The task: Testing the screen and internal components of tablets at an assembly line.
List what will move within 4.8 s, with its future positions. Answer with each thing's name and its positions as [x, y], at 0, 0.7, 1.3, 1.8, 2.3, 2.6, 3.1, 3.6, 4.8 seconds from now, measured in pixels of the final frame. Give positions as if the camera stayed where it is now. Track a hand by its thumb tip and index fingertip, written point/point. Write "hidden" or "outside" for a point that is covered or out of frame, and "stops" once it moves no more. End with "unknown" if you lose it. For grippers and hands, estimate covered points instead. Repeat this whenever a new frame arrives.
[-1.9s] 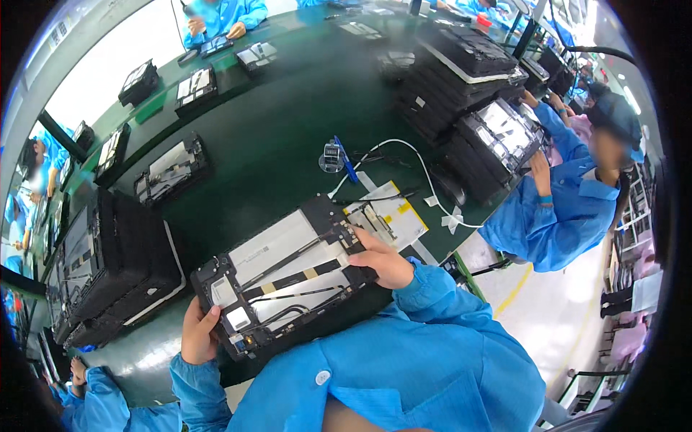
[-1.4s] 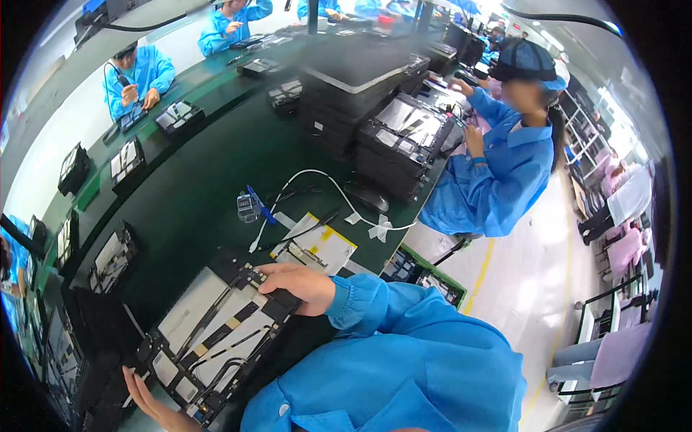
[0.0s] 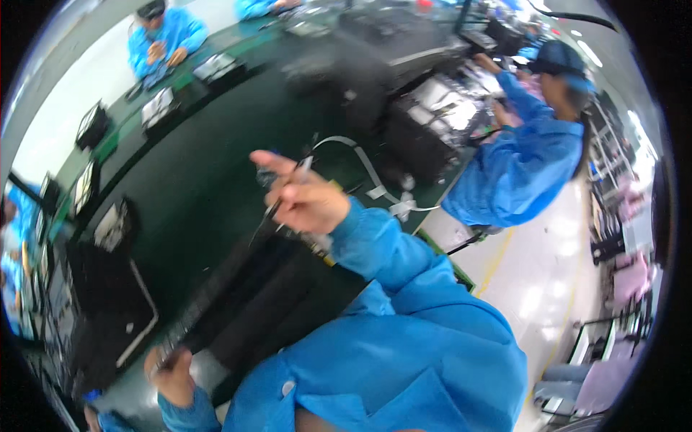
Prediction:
black tablet assembly: [225, 286] [243, 298] [220, 283] stops
clear protective film: hidden [243, 298] [220, 283] stops
left hand: [184, 350]/[171, 338] [197, 325]/[196, 332] [318, 288]/[314, 268] [308, 270]/[300, 252] [318, 251]/[310, 249] [308, 255]/[303, 256] [308, 256]/[301, 256] [307, 255]/[302, 255] [311, 240]/[305, 229]
right hand: [294, 196]/[258, 163] [302, 210]/[304, 201] [328, 217]/[323, 216] [322, 225]/[316, 221] [319, 242]/[318, 232] [319, 240]/[315, 228] [317, 239]/[314, 228] [316, 242]/[318, 233] [313, 235]/[314, 233]

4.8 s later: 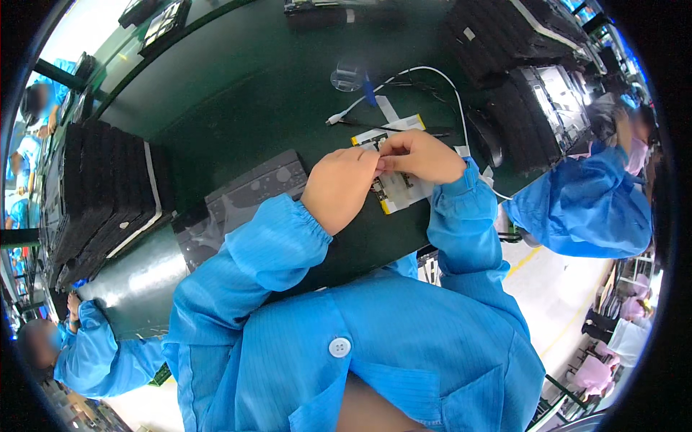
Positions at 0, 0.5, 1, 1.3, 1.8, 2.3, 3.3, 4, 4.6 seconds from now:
black tablet assembly: [247, 200] [247, 200] [247, 200] [247, 200] [247, 200] [263, 221] [257, 208] [264, 177] [262, 189]
clear protective film: [247, 200] [247, 200] [247, 200] [247, 200] [247, 200] [263, 221] [257, 208] [264, 177] [262, 197]
left hand: [373, 176]/[371, 161] [358, 182]/[354, 173] [355, 181]/[351, 175] [357, 180]/[355, 173] [358, 180]/[355, 174] [228, 241]/[217, 212] [157, 198]/[184, 185] [175, 164]/[208, 156] [176, 167]/[204, 158]
right hand: [377, 170]/[377, 168] [377, 160]/[375, 159] [377, 159]/[375, 158] [376, 160]/[373, 158] [373, 170]/[376, 161] [413, 146]/[401, 133] [386, 172]/[363, 147] [283, 270]/[279, 260] [189, 180]/[183, 169]

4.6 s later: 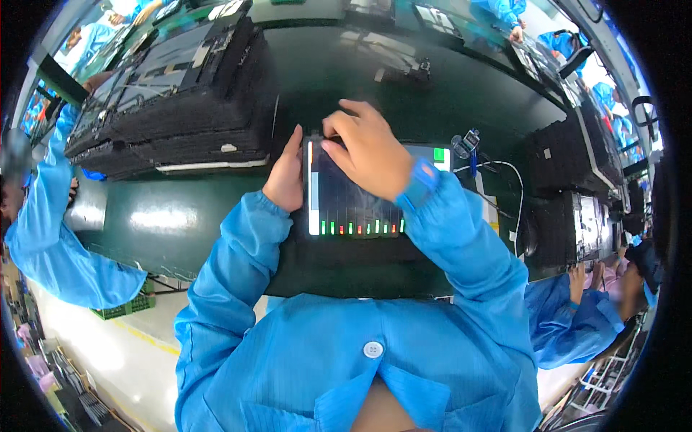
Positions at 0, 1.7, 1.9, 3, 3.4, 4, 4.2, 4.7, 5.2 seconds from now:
clear protective film: [373, 201] hidden [389, 189] [380, 160] [406, 188] [374, 191] [339, 182] [421, 208] [411, 217]
left hand: [302, 130]/[335, 140] [324, 179]/[326, 150] [331, 183]/[339, 152] [294, 131]/[329, 141] [293, 130]/[328, 140] [308, 163]/[327, 149] [331, 164]/[335, 149] [325, 130]/[348, 140] [323, 132]/[342, 142]

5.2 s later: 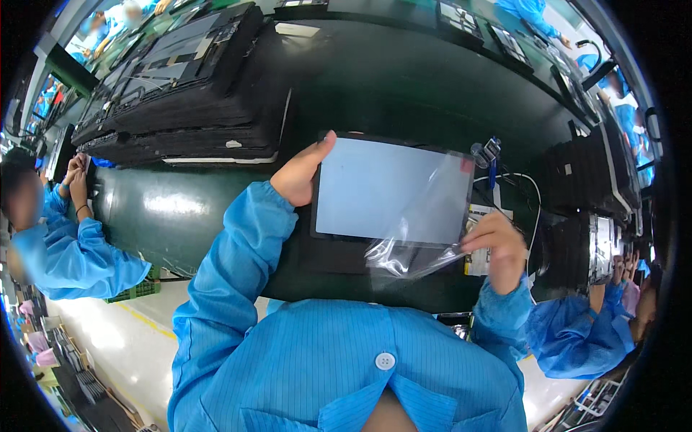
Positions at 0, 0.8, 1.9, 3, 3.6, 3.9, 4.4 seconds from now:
black tablet assembly: [393, 192] [390, 193] [390, 194] [360, 187] stops
clear protective film: [422, 227] [391, 193] [390, 194] [360, 187] stops
black USB adapter cable: [502, 212] [502, 212] [502, 212] [475, 206] [476, 207] [473, 203] [471, 202]
left hand: [334, 133]/[354, 143] [313, 123]/[355, 136] [313, 125]/[353, 137] [275, 118]/[316, 129] [273, 117]/[310, 129] [272, 118]/[310, 130] unknown
right hand: [495, 250]/[472, 250] [396, 214]/[380, 196] [403, 276]/[416, 261] [464, 207]/[462, 195] [461, 210]/[458, 202] stops

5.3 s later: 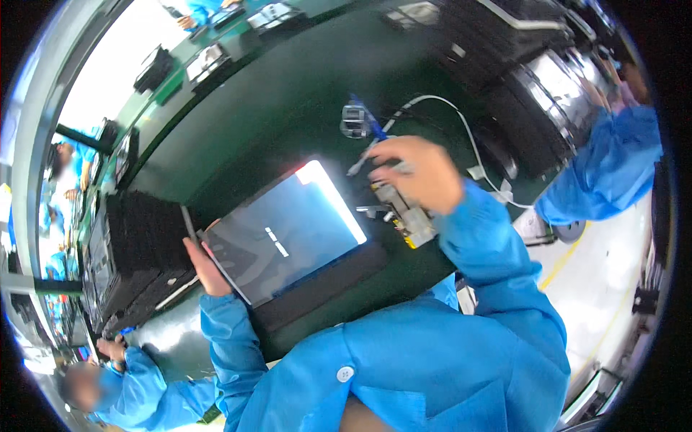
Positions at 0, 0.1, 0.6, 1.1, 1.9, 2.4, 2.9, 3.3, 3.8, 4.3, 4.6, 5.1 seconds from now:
black USB adapter cable: [387, 164] [405, 174] [405, 174] [368, 194] [377, 187] [377, 186] [377, 185] [377, 185] [406, 180] [406, 180] [406, 180] [389, 184]
black computer mouse: [497, 149] [480, 144] [499, 152] [496, 154] [496, 154] [496, 154] [496, 154] [496, 154] [496, 154] [505, 157] [503, 157] [498, 157]
left hand: [189, 237]/[219, 222] [194, 234]/[225, 221] [199, 230]/[230, 216] [194, 235]/[226, 220] [189, 235]/[220, 222] [189, 236]/[219, 224] [189, 235]/[221, 222] [189, 235]/[220, 223] [197, 236]/[228, 221] [206, 228]/[235, 215] stops
right hand: [391, 171]/[386, 156] [472, 140]/[471, 127] [500, 149]/[497, 135] [373, 205]/[361, 185] [365, 197]/[361, 191] [362, 200]/[362, 197] [364, 200]/[364, 199] [361, 203]/[361, 203] [425, 156]/[418, 145] [502, 153]/[498, 139] [472, 165]/[467, 150] [397, 192]/[383, 179]

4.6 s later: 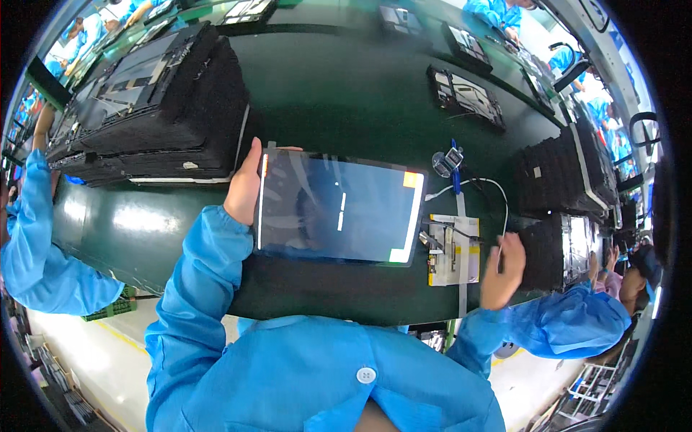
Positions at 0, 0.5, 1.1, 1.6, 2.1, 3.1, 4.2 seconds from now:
black tablet assembly: [338, 207] [339, 209] [337, 206] [340, 203] [339, 205] [334, 206] [319, 200]
clear protective film: [338, 207] [339, 209] [337, 206] [340, 203] [339, 205] [334, 206] [319, 200]
black USB adapter cable: [454, 228] [442, 224] [447, 217] [462, 216] stops
white USB cable: [501, 189] [501, 189] [501, 189] [501, 189] [501, 189] [503, 197] [503, 211]
left hand: [259, 142]/[298, 153] [257, 142]/[296, 152] [253, 143]/[293, 153] [259, 139]/[297, 149] [256, 141]/[293, 150] [252, 142]/[288, 152] [239, 141]/[271, 147]
right hand: [497, 251]/[501, 238] [451, 235]/[450, 219] [427, 219]/[433, 203] [402, 255]/[406, 250] [384, 268]/[385, 263] [453, 205]/[451, 195] [426, 220]/[423, 211]

